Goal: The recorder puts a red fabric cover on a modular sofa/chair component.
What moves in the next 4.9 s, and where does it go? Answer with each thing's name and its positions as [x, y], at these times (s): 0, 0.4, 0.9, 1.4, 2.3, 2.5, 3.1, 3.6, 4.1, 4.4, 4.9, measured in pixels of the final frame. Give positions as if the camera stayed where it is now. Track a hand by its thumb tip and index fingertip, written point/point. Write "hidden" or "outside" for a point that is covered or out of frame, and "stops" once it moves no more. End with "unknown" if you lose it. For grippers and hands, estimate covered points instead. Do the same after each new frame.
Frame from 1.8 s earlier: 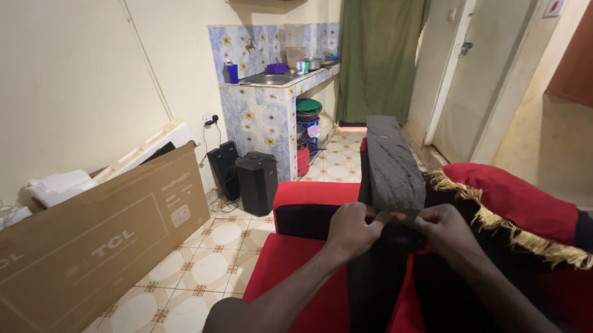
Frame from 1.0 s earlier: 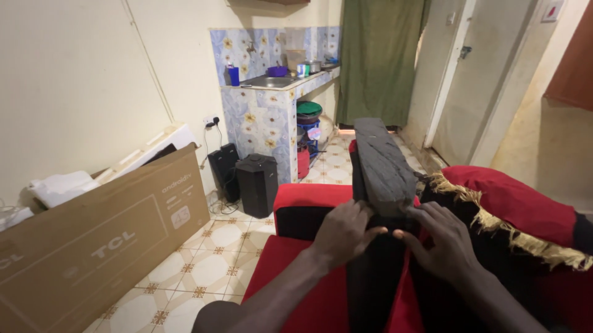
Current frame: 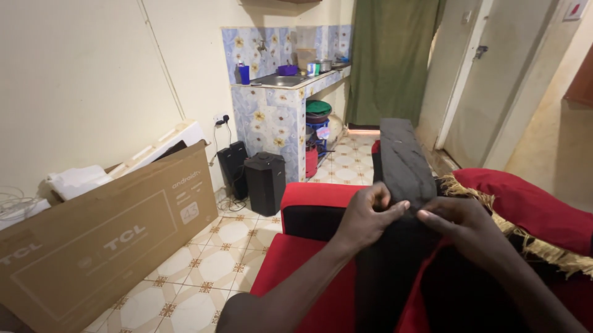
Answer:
grey foam cushion: [406, 166] [396, 165] [412, 165] [400, 165] [390, 164] [389, 175] [394, 174] [439, 163] [418, 162] [417, 171] [368, 178]
red and black fabric cover: [394, 273] [386, 275] [398, 279] [390, 272] [381, 275] [382, 289] [383, 295] [376, 273] [378, 254] [374, 259] [343, 274]
left hand: [407, 205]/[383, 209] [397, 218]/[395, 201] [422, 224]/[406, 230] [405, 226]/[396, 197] [392, 250]/[372, 203] [395, 257]/[374, 206] [396, 283]/[372, 216] [390, 211]/[368, 165] [330, 194]/[322, 158] [330, 194]/[319, 155] [383, 241]/[379, 216]
right hand: [418, 219]/[424, 225] [414, 236]/[429, 205] [431, 222]/[445, 240] [418, 232]/[429, 211] [405, 249]/[409, 213] [399, 250]/[407, 227] [393, 242]/[404, 233] [398, 247]/[410, 208] [451, 227]/[467, 193] [430, 242]/[442, 221] [413, 242]/[412, 220]

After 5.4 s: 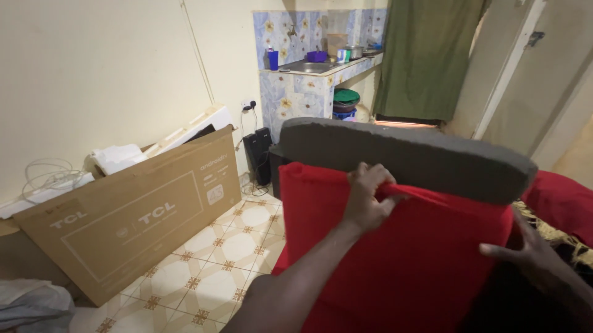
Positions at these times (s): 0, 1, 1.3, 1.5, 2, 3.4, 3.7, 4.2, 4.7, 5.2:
grey foam cushion: [406, 159] [414, 154] [450, 162] [429, 162] [427, 170] [434, 168] [437, 173] [441, 171] [449, 178] [441, 172]
red and black fabric cover: [398, 259] [397, 255] [408, 264] [401, 265] [405, 274] [406, 272] [404, 275] stops
left hand: [410, 201]/[393, 192] [406, 223]/[396, 173] [416, 261]/[409, 179] [410, 260]/[395, 187] [415, 263]/[408, 197] [419, 258]/[399, 204] [426, 253]/[410, 223] [421, 264]/[409, 220] [403, 244]/[402, 234] [420, 264]/[402, 209]
right hand: [472, 244]/[502, 197] [418, 255]/[451, 213] [416, 243]/[462, 197] [429, 248]/[468, 193] [432, 256]/[446, 205] [431, 256]/[439, 212] [431, 253]/[438, 231] [437, 252]/[451, 232] [436, 254]/[437, 233] [432, 259]/[439, 215]

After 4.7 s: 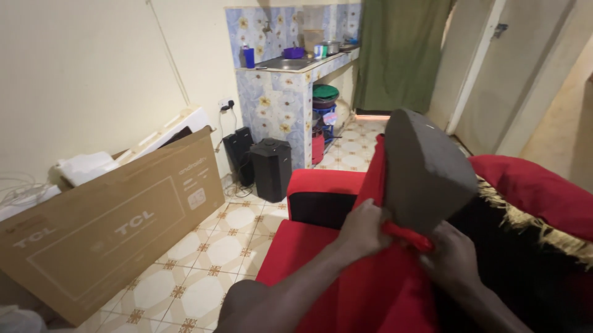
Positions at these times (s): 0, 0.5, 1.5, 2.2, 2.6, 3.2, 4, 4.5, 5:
grey foam cushion: [426, 171] [418, 165] [425, 170] [424, 165] [425, 167] [396, 156] [403, 170] [396, 170] [422, 185]
red and black fabric cover: [387, 277] [386, 274] [384, 272] [385, 267] [387, 269] [380, 262] [382, 268] stops
left hand: [386, 239]/[385, 229] [403, 259]/[383, 205] [409, 226]/[393, 222] [413, 207]/[397, 215] [411, 214]/[396, 215] [412, 222]/[363, 162] [422, 227]/[391, 161] [408, 217]/[382, 174] [395, 208]/[378, 154]
right hand: [418, 247]/[418, 226] [414, 252]/[418, 208] [426, 228]/[425, 243] [421, 224]/[429, 220] [417, 225]/[422, 226] [404, 233]/[410, 199] [456, 165]/[411, 172] [467, 170]/[449, 159] [494, 155]/[447, 151]

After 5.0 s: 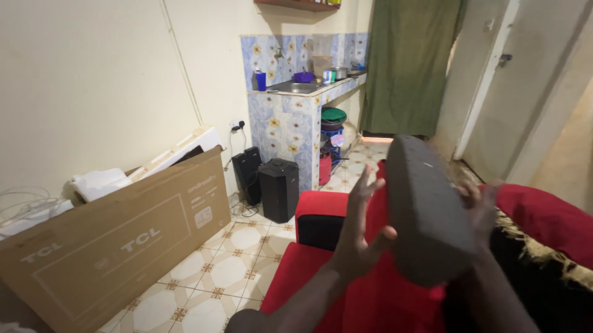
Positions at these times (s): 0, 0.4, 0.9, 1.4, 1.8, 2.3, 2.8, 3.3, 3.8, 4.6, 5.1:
grey foam cushion: [426, 211] [403, 210] [423, 213] [431, 209] [430, 217] [426, 217] [431, 216] [441, 219] [443, 221] [417, 222] [426, 215]
red and black fabric cover: [389, 296] [382, 301] [389, 299] [397, 298] [394, 300] [390, 308] [390, 302] [393, 305] [393, 305] [383, 308] [386, 302]
left hand: [400, 237]/[383, 182] [375, 203]/[370, 178] [380, 192]/[368, 168] [387, 190]/[386, 184] [393, 203]/[385, 183] [389, 208]/[385, 194] [386, 215]/[381, 195] [399, 201]/[394, 189] [408, 204]/[398, 184] [375, 197]/[371, 187] [385, 219]/[376, 217]
right hand: [498, 183]/[451, 177] [436, 187]/[403, 188] [444, 202]/[439, 176] [456, 203]/[452, 180] [451, 206]/[442, 182] [460, 208]/[451, 186] [461, 203]/[445, 180] [473, 206]/[466, 182] [476, 212]/[457, 186] [453, 211]/[438, 185] [444, 233]/[446, 215]

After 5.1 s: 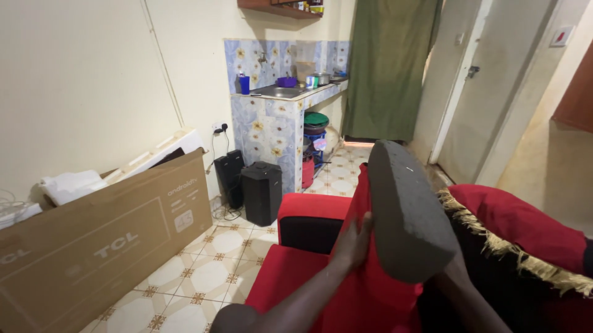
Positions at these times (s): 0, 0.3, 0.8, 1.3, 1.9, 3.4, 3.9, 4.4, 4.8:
grey foam cushion: [408, 213] [398, 184] [378, 160] [417, 150] [474, 161] [440, 142] [442, 141] [437, 136] [431, 137]
red and black fabric cover: [371, 296] [376, 275] [387, 253] [408, 248] [446, 263] [422, 244] [423, 242] [418, 237] [414, 237]
left hand: [370, 217]/[362, 216] [353, 194]/[382, 200] [370, 209]/[364, 190] [346, 181]/[336, 163] [402, 214]/[386, 204] [419, 215]/[395, 202] [458, 241]/[404, 205] [445, 232]/[400, 201] [412, 227]/[399, 218]
right hand: [424, 230]/[427, 213] [447, 208]/[422, 203] [378, 229]/[411, 189] [414, 225]/[458, 196] [457, 268]/[478, 239] [430, 261]/[459, 234] [429, 266]/[454, 224] [409, 280]/[453, 234] [416, 282]/[453, 241]

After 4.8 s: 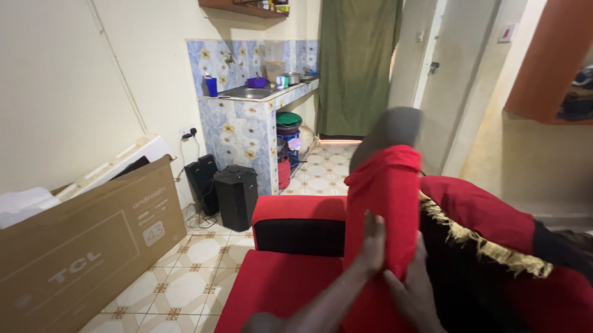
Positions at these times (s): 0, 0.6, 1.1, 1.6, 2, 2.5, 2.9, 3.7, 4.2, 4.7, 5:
grey foam cushion: [392, 131] [409, 126] [407, 126] [403, 128] [399, 127] [406, 131] [418, 128] [410, 130] [404, 126] [415, 124] [396, 118]
red and black fabric cover: [382, 231] [393, 226] [393, 235] [391, 238] [390, 238] [390, 237] [394, 243] [396, 253] [388, 246] [395, 243] [385, 239]
left hand: [379, 221]/[368, 213] [383, 220]/[377, 212] [385, 231]/[376, 221] [385, 240]/[374, 232] [384, 237]/[376, 229] [385, 257]/[379, 247] [393, 255]/[392, 249] [353, 221]/[344, 213] [354, 227]/[343, 219] [354, 226]/[357, 225] [364, 251]/[359, 243]
right hand: [384, 276]/[416, 233] [393, 267]/[427, 227] [399, 265]/[430, 224] [398, 268]/[429, 226] [396, 267]/[428, 228] [395, 267]/[428, 230] [401, 262]/[436, 229] [393, 262]/[431, 229] [393, 260]/[428, 229] [396, 275]/[432, 239] [383, 280]/[418, 243]

